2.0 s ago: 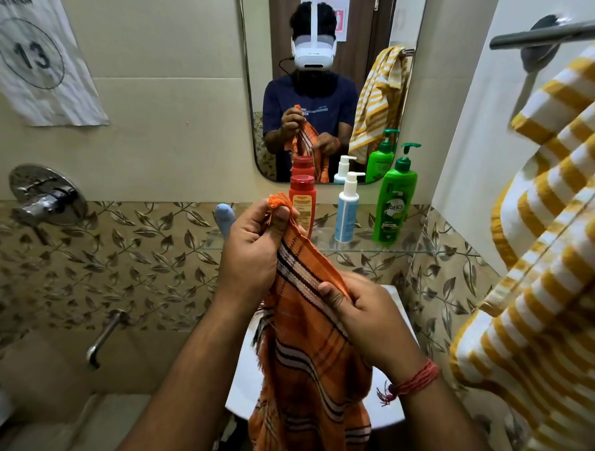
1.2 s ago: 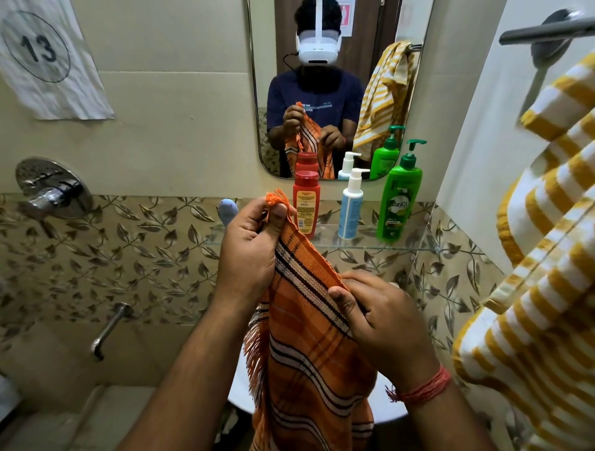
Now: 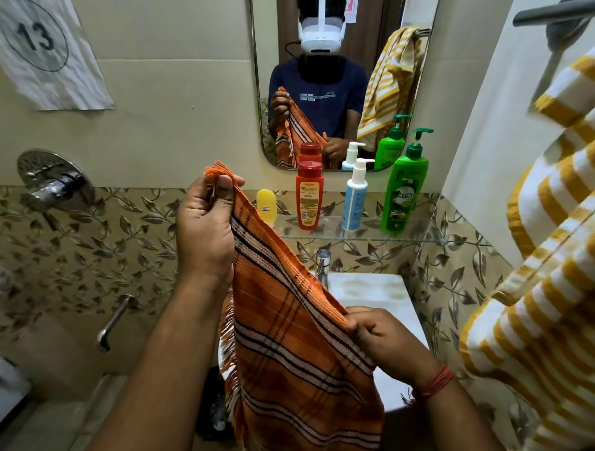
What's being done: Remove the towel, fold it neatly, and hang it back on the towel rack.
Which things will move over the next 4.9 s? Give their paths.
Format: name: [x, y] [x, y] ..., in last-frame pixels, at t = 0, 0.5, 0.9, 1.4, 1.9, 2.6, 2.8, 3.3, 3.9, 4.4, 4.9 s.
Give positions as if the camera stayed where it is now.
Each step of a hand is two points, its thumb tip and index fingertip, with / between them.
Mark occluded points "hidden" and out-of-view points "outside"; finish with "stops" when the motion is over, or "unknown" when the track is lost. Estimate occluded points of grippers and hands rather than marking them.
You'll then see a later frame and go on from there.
orange plaid towel: [299, 349] [297, 349] [293, 357] [300, 354] [291, 354] [290, 350] [289, 351] [296, 355] [331, 382] [332, 382] [336, 385]
left hand: [224, 175]/[238, 179] [209, 174]/[222, 179] [213, 175]/[226, 180] [189, 174]/[202, 180] [190, 168]/[204, 173] [172, 167]/[187, 177] [174, 174]/[189, 181] [180, 181]/[197, 189] [337, 286]/[328, 277] [342, 293]/[335, 289] [346, 314]/[342, 311]
right hand: [342, 319]/[342, 343] [349, 341]/[355, 353] [329, 367]/[345, 373] [356, 333]/[375, 348] [343, 359]/[350, 369] [351, 337]/[367, 339] [351, 335]/[371, 341] [362, 321]/[374, 334] [329, 281]/[337, 290] [338, 288]/[345, 298] [341, 301]/[346, 305]

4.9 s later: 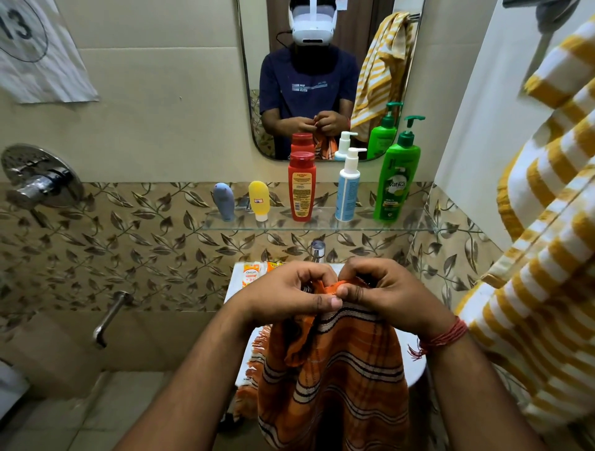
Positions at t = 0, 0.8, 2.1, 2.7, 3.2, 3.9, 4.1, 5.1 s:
orange plaid towel: [330, 372] [332, 372] [317, 353] [294, 346] [292, 343] [290, 346] [290, 347] [292, 340]
left hand: [339, 302]/[335, 299] [345, 300]/[330, 296] [269, 225]/[262, 236] [213, 206]/[213, 222] [205, 218]/[207, 235] [209, 223]/[211, 239] [210, 224]/[214, 239] [206, 222]/[209, 238]
right hand: [334, 289]/[339, 293] [337, 297]/[343, 302] [380, 310]/[373, 314] [386, 292]/[389, 307] [412, 286]/[417, 292] [406, 298]/[420, 308] [415, 295]/[424, 293] [408, 298]/[414, 307]

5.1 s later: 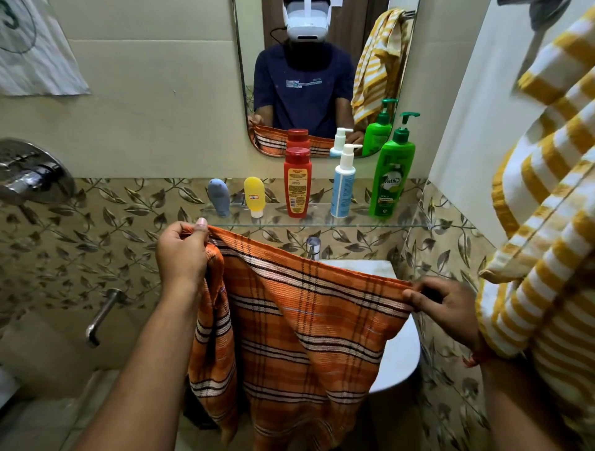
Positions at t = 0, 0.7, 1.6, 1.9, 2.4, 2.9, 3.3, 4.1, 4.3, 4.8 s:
orange plaid towel: [288, 335] [309, 330] [296, 372] [298, 379] [327, 409] [314, 421] [293, 420] [306, 393] [309, 392] [272, 360]
left hand: [201, 217]/[204, 233] [211, 209]/[208, 222] [266, 195]/[298, 184] [299, 247]/[296, 250] [309, 270]/[303, 241] [314, 280]/[324, 269] [297, 287]/[314, 282] [299, 265]/[311, 257] [308, 262]/[310, 257] [205, 213]/[199, 207]
right hand: [402, 292]/[408, 301] [435, 259]/[434, 252] [283, 279]/[286, 280] [303, 280]/[307, 282] [336, 292]/[335, 294] [313, 281]/[325, 282] [296, 277]/[320, 287] [314, 279]/[315, 277] [314, 275]/[325, 281] [324, 366]/[311, 350]

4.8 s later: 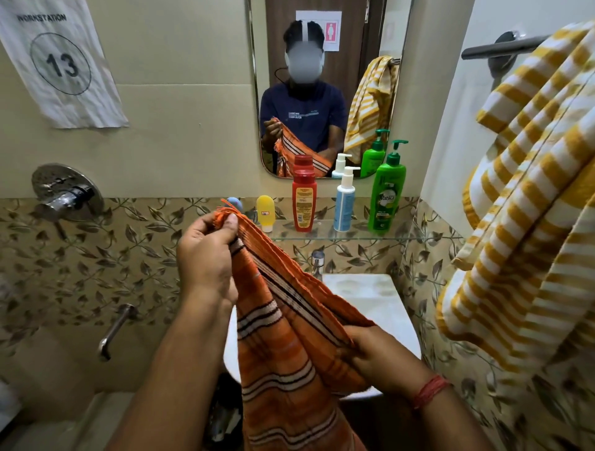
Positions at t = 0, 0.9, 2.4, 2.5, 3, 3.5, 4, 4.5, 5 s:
orange plaid towel: [290, 339] [318, 331] [322, 335] [316, 333] [316, 335] [318, 323] [346, 301] [340, 301] [334, 288]
left hand: [236, 218]/[233, 212] [221, 231]/[214, 222] [290, 240]/[309, 238] [311, 237]/[326, 232] [323, 240]/[322, 220] [298, 236]/[294, 214] [297, 215]/[295, 199] [303, 215]/[300, 201] [292, 187]/[284, 173]
right hand: [333, 348]/[322, 337] [405, 271]/[416, 281] [354, 266]/[354, 263] [340, 257]/[338, 255] [323, 247]/[339, 222] [340, 280]/[348, 274] [353, 247]/[358, 249] [378, 241]/[380, 233] [395, 205]/[395, 195]

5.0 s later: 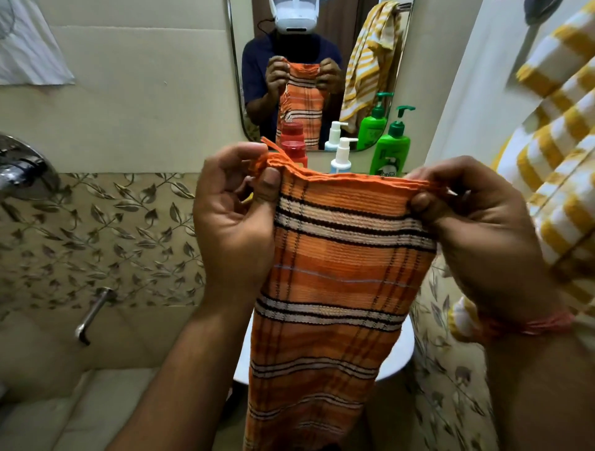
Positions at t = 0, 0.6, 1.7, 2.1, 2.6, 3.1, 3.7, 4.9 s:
orange plaid towel: [330, 307] [320, 242] [337, 208] [323, 180] [337, 240] [330, 237] [316, 252] [327, 267]
left hand: [275, 170]/[263, 150] [240, 66]/[230, 49] [309, 140]/[312, 132] [302, 69]/[302, 68] [293, 179]/[298, 162] [311, 157]/[309, 150] [281, 140]/[280, 129] [306, 194]/[271, 142]
right hand: [413, 197]/[415, 183] [391, 72]/[407, 55] outside [369, 134]/[363, 118] [366, 120]/[350, 129] [366, 142]/[354, 156] [355, 195]/[350, 169] [366, 197]/[388, 161]

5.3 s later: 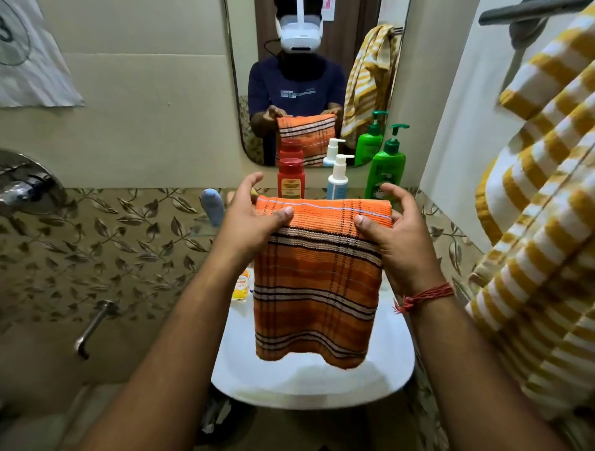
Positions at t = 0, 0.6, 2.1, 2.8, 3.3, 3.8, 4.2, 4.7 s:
orange plaid towel: [318, 277] [290, 282] [525, 60] [501, 96] [501, 85] [516, 90] [521, 96] [517, 84]
left hand: [291, 207]/[263, 169] [263, 206]/[263, 180] outside outside outside/[539, 30] outside outside outside/[540, 9]
right hand: [358, 219]/[384, 187] [336, 239]/[356, 190] outside outside [551, 30]/[573, 2] [587, 30]/[583, 37] [500, 25]/[526, 51] [564, 45]/outside

